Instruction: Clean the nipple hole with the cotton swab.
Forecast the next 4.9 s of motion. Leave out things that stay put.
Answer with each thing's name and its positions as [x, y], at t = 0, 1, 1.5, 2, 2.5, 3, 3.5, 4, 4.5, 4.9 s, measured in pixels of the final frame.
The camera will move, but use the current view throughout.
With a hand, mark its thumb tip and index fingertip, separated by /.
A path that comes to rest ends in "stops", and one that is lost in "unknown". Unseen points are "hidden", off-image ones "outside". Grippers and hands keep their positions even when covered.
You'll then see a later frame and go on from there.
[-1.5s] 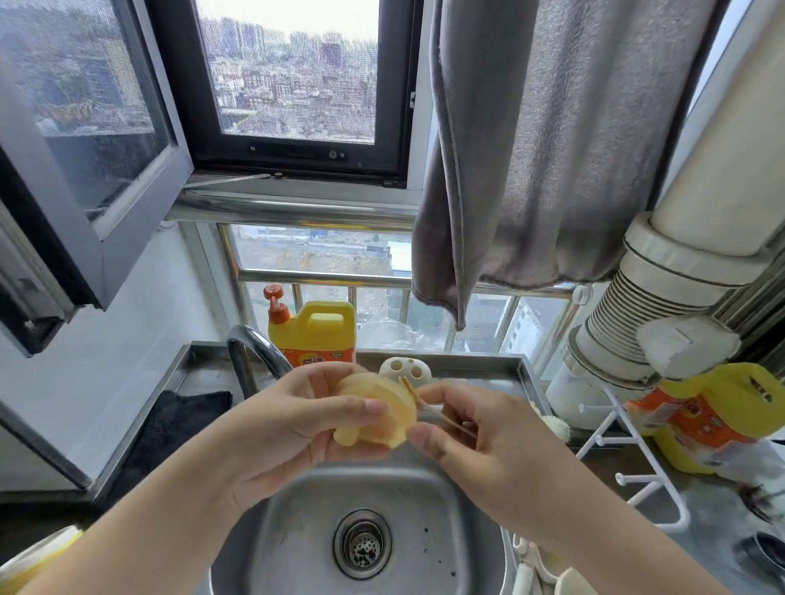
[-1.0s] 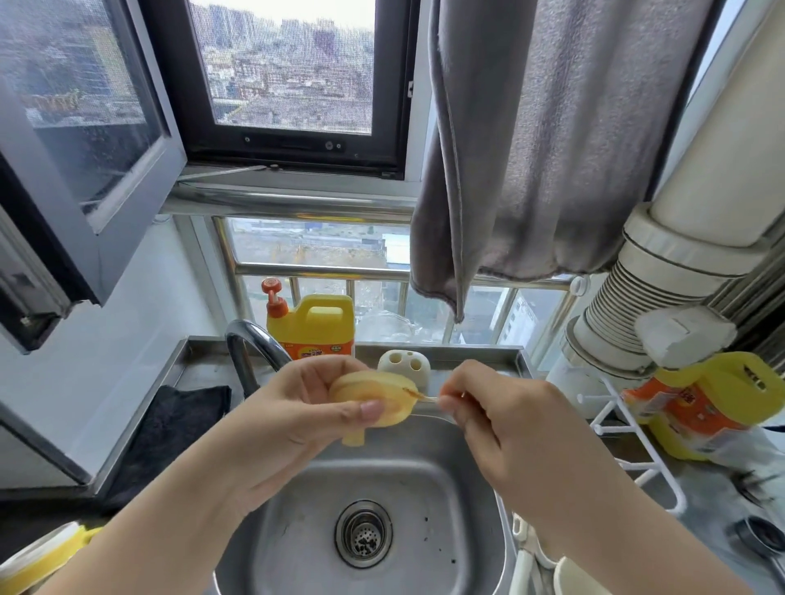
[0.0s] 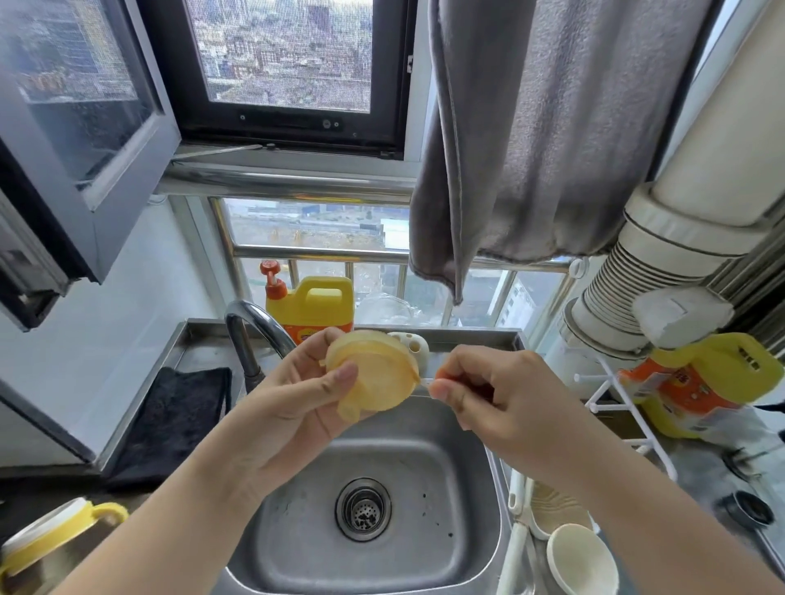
yellow silicone bottle nipple: [373, 372] [391, 386] [336, 433] [261, 473] [241, 469] [247, 476] [271, 468] [233, 450] [255, 461] [253, 465]
long thin cotton swab: [432, 383] [433, 392] [379, 470] [297, 478] [274, 484] [277, 497] [307, 469] [308, 464] [305, 443] [335, 443]
left hand: [362, 381]/[364, 343] [390, 374]/[397, 353] [333, 417]/[340, 415] [259, 459]/[266, 456] [240, 457]/[247, 451] [245, 463]/[256, 456] [276, 456]/[282, 447] [255, 457]/[240, 444] [268, 473]/[261, 443] [231, 484]/[249, 476]
right hand: [429, 386]/[446, 405] [428, 396]/[433, 417] [376, 472]/[384, 494] [291, 482]/[292, 500] [272, 482]/[273, 503] [277, 494]/[281, 516] [302, 468]/[305, 489] [308, 471]/[308, 485] [317, 452]/[317, 465] [301, 436]/[311, 457]

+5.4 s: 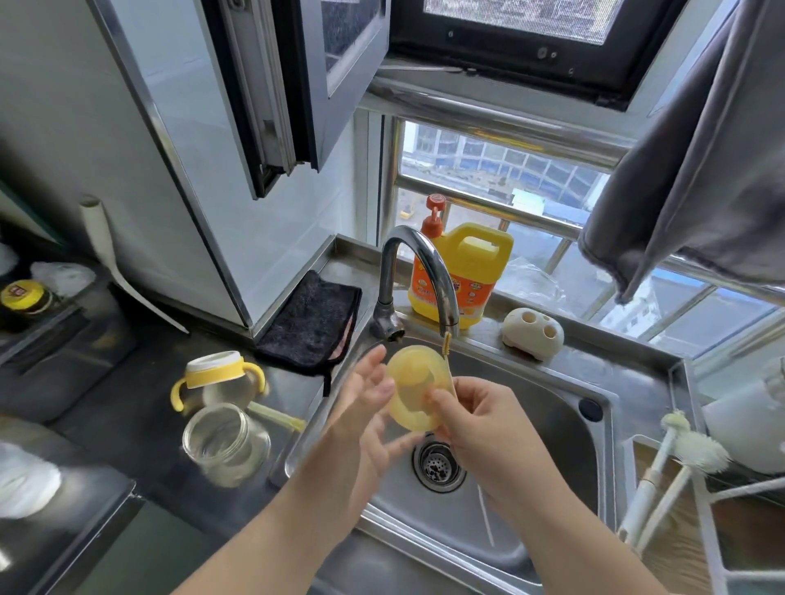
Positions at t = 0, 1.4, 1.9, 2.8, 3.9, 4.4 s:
yellow silicone bottle nipple: [418, 386] [405, 390] [393, 387] [400, 393] [393, 386] [409, 388]
long thin cotton swab: [464, 426] hidden [423, 405] hidden [432, 402] [416, 398]
left hand: [408, 399]/[400, 345] [423, 386]/[443, 368] [428, 389]/[436, 363] [430, 398]/[445, 370] [410, 374]/[415, 348] [430, 390]/[436, 361]
right hand: [424, 390]/[422, 416] [416, 392]/[405, 409] [417, 404]/[403, 420] [418, 407]/[411, 443] [434, 407]/[432, 429] [428, 397]/[428, 424]

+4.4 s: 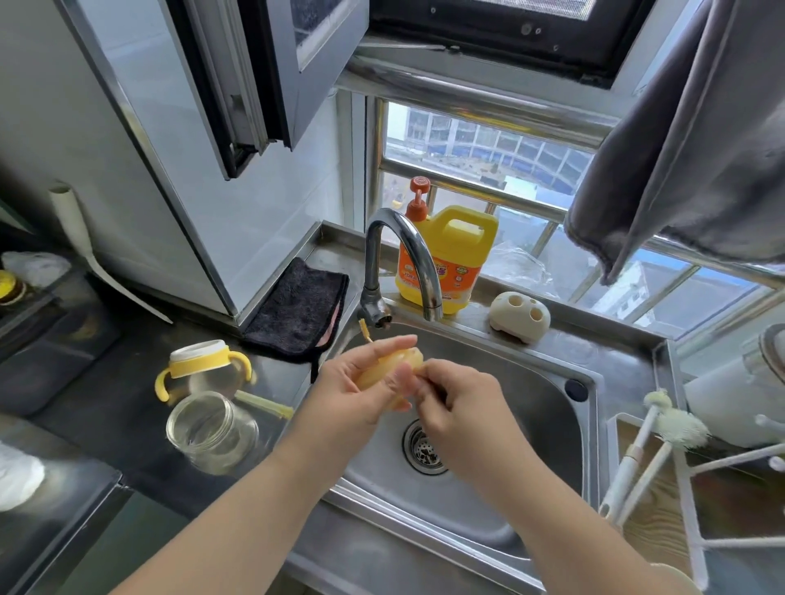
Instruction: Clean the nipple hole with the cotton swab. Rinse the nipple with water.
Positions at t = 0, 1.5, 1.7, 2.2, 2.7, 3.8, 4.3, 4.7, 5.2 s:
yellow silicone bottle nipple: [389, 369] [364, 362] [366, 365] [377, 381] [352, 389] [509, 427] [510, 421] [485, 402] [412, 383]
long thin cotton swab: [397, 379] [415, 389] [401, 394] [398, 381] [467, 384] [666, 480] [643, 525] [643, 536] [637, 486]
left hand: [410, 370]/[417, 341] [351, 326]/[381, 324] [358, 331]/[381, 327] [364, 341]/[395, 344] [327, 339]/[373, 352] [514, 393]/[530, 415] [510, 388]/[530, 406] [480, 369]/[502, 386] [391, 343]/[402, 363]
right hand: [409, 379]/[409, 404] [425, 387]/[411, 406] [409, 392]/[397, 412] [420, 390]/[417, 395] [462, 393]/[455, 411] [664, 475]/[655, 479] [663, 519]/[667, 518] [652, 434]/[661, 416] [416, 371]/[411, 380]

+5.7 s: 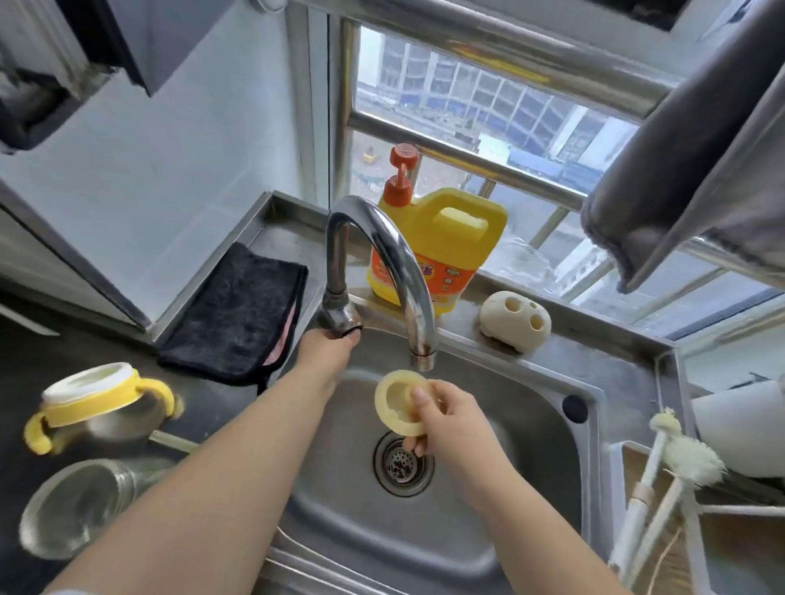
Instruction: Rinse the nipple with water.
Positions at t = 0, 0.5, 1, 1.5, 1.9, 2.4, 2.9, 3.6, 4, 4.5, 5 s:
yellow silicone bottle nipple: [405, 402] [394, 402] [393, 402] [403, 406] [409, 415] [405, 415] [403, 410] [413, 425] [410, 431] [402, 426] [392, 413]
left hand: [358, 330]/[352, 334] [357, 329]/[350, 330] [356, 333]/[347, 337] [355, 359]/[357, 364] [345, 350]/[339, 358] [346, 313]/[364, 340] [346, 313]/[362, 339] [415, 446]/[418, 425] [387, 431]/[405, 443] [380, 426]/[401, 438] [389, 393]/[407, 397]
right hand: [416, 386]/[403, 391] [406, 388]/[393, 396] [405, 388]/[393, 394] [419, 395]/[403, 400] [419, 405]/[410, 404] [418, 403]/[406, 403] [417, 399]/[401, 398] [417, 433]/[411, 415] [419, 427]/[407, 435] [412, 411]/[404, 427] [381, 424]/[384, 399]

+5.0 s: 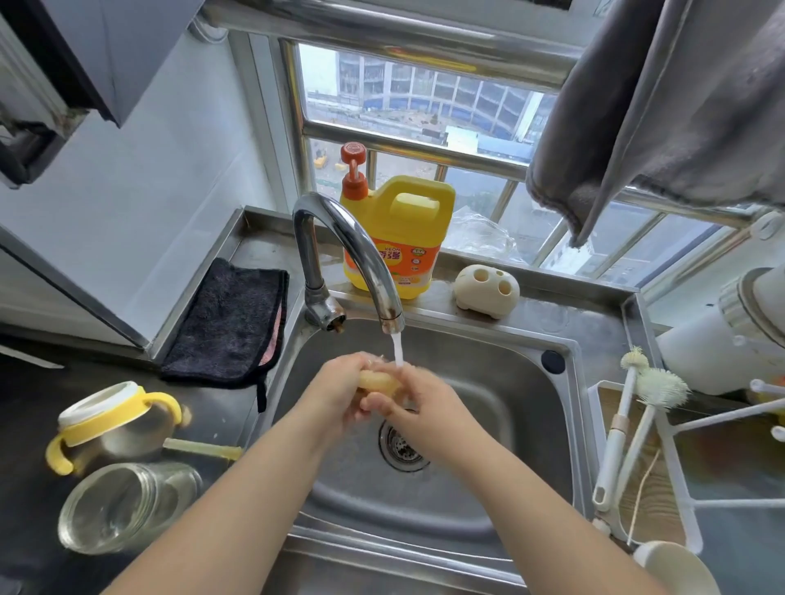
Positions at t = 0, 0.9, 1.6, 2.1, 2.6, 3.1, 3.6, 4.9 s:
yellow silicone bottle nipple: [379, 384] [394, 377] [384, 399] [392, 363] [381, 367] [383, 369] [387, 386] [380, 376]
left hand: [374, 368]/[392, 369] [403, 377]/[399, 363] [376, 359]/[397, 380] [403, 352]/[387, 331] [373, 347]/[403, 360] [373, 348]/[393, 347] [382, 345]/[412, 375] [373, 340]/[412, 367]
right hand: [369, 393]/[370, 373] [396, 343]/[389, 370] [387, 390]/[375, 397] [401, 355]/[380, 363] [381, 360]/[373, 368] [388, 364]/[371, 371] [391, 365]/[376, 380] [378, 371]/[376, 371]

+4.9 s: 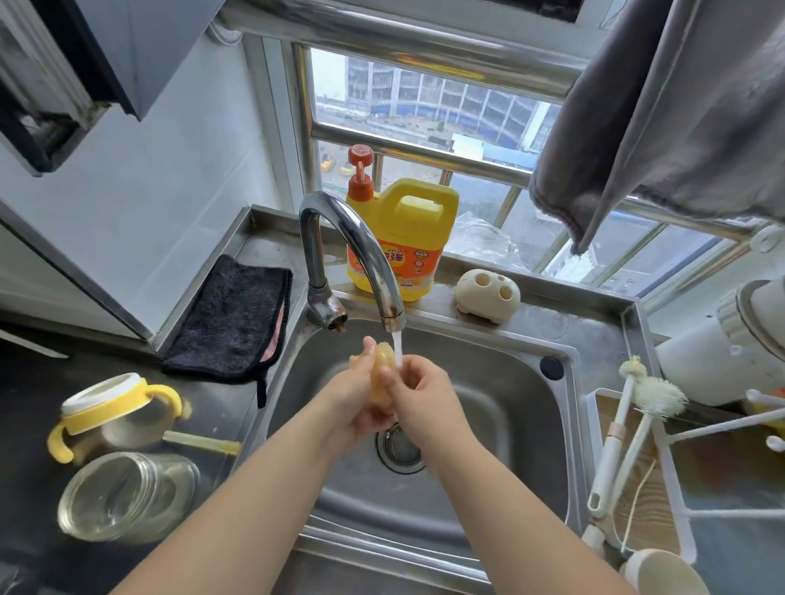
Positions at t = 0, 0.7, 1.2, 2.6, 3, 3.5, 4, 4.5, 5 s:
yellow silicone bottle nipple: [380, 374] [391, 365] [397, 361] [402, 375] [408, 389] [407, 396] [391, 380] [387, 381] [403, 377]
long thin cotton swab: [637, 499] [637, 499] [637, 499] [637, 499] [640, 524] [652, 511] [472, 404] [444, 390] [451, 412]
left hand: [374, 338]/[412, 366] [401, 364]/[420, 357] [398, 369]/[403, 361] [402, 380]/[411, 369] [403, 398]/[406, 382] [403, 404]/[411, 390] [384, 390]/[387, 367] [386, 396]/[398, 367] [381, 357]/[405, 354]
right hand: [378, 369]/[376, 369] [399, 335]/[394, 360] [406, 346]/[395, 361] [409, 421]/[404, 372] [636, 467]/[626, 474] [660, 488]/[658, 486] [474, 402]/[465, 406] [433, 376]/[418, 374] [418, 403]/[411, 400]

